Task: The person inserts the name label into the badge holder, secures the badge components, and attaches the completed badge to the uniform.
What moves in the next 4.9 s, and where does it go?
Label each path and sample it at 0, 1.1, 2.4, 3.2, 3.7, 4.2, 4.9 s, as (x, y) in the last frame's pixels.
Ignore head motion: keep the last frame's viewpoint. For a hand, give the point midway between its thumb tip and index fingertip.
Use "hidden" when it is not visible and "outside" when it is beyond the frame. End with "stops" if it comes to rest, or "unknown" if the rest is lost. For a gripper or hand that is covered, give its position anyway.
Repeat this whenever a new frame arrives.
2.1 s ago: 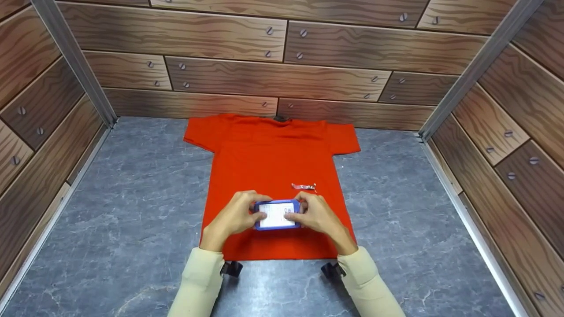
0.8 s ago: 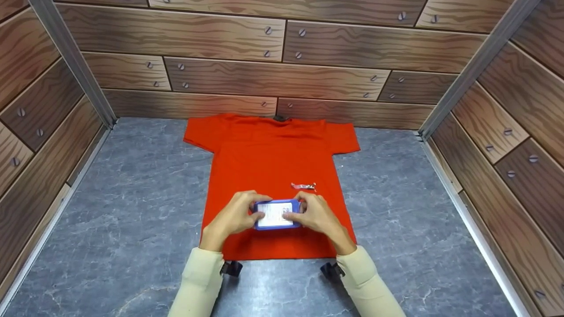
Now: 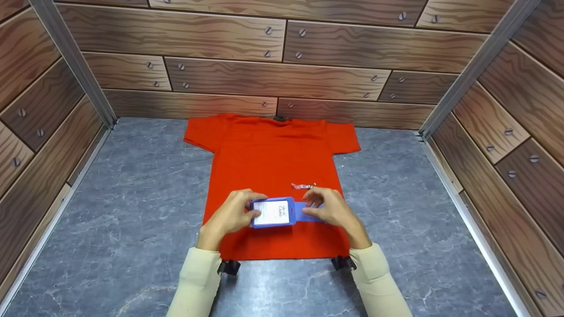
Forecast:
blue plastic badge cover: (308, 211) (309, 211) (313, 212) (314, 209) (312, 200) (314, 196) (308, 201)
right hand: (311, 209) (325, 215) (326, 211) (328, 206) (326, 199) (329, 193) (323, 197)

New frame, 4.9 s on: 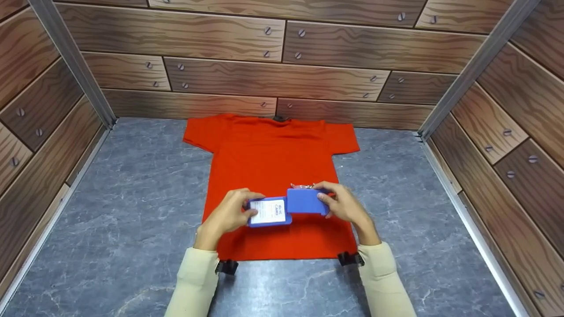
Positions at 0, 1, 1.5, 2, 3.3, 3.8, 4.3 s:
blue plastic badge cover: (308, 201) (302, 207) (302, 207) (302, 208) (298, 209) stops
right hand: (322, 197) (316, 203) (316, 203) (315, 203) (311, 204) stops

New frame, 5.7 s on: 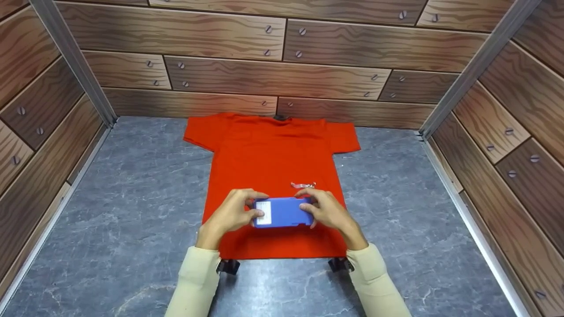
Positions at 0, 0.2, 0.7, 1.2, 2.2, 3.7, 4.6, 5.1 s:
blue plastic badge cover: (292, 211) (291, 210) (290, 206) (289, 208) (286, 211) (281, 213) stops

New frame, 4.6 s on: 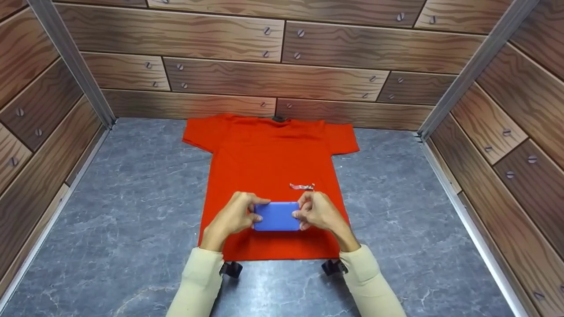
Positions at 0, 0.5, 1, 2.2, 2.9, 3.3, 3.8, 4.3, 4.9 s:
left hand: (275, 213) (274, 212) (273, 211) (270, 211) (275, 212) (285, 213) (291, 215) (286, 213) (285, 212)
right hand: (303, 215) (303, 215) (300, 213) (294, 213) (294, 213) (292, 211) (292, 208) (313, 197) (314, 189)

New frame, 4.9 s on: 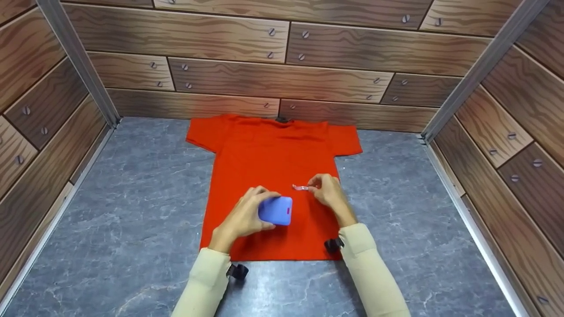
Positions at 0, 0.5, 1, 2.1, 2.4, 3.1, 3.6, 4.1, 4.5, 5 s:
metal badge clip with clear strap: (305, 188) (305, 190) (307, 190) (301, 205) (301, 206) (295, 202) (294, 204) (290, 207) stops
left hand: (287, 213) (286, 213) (286, 213) (285, 210) (286, 210) (289, 208) (292, 202) (294, 206) (294, 214) (293, 216)
right hand: (317, 190) (316, 194) (319, 197) (312, 211) (311, 212) (305, 208) (305, 206) (300, 209) (298, 210) (295, 212)

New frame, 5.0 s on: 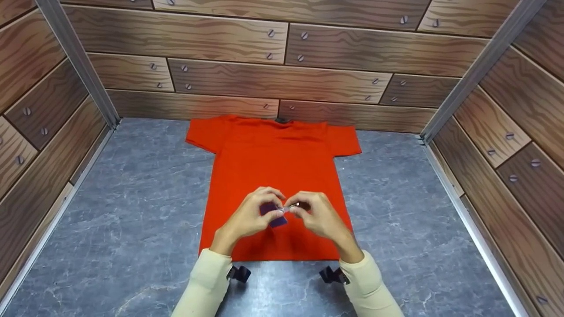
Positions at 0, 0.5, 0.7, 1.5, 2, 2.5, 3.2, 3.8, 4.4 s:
blue badge holder with white name card: (274, 215) (272, 216) (269, 213) (270, 216) (272, 219) (275, 227) (289, 233) (291, 236) (282, 237)
left hand: (292, 216) (291, 217) (289, 216) (285, 215) (288, 215) (292, 219) (297, 216) (299, 208) (297, 205)

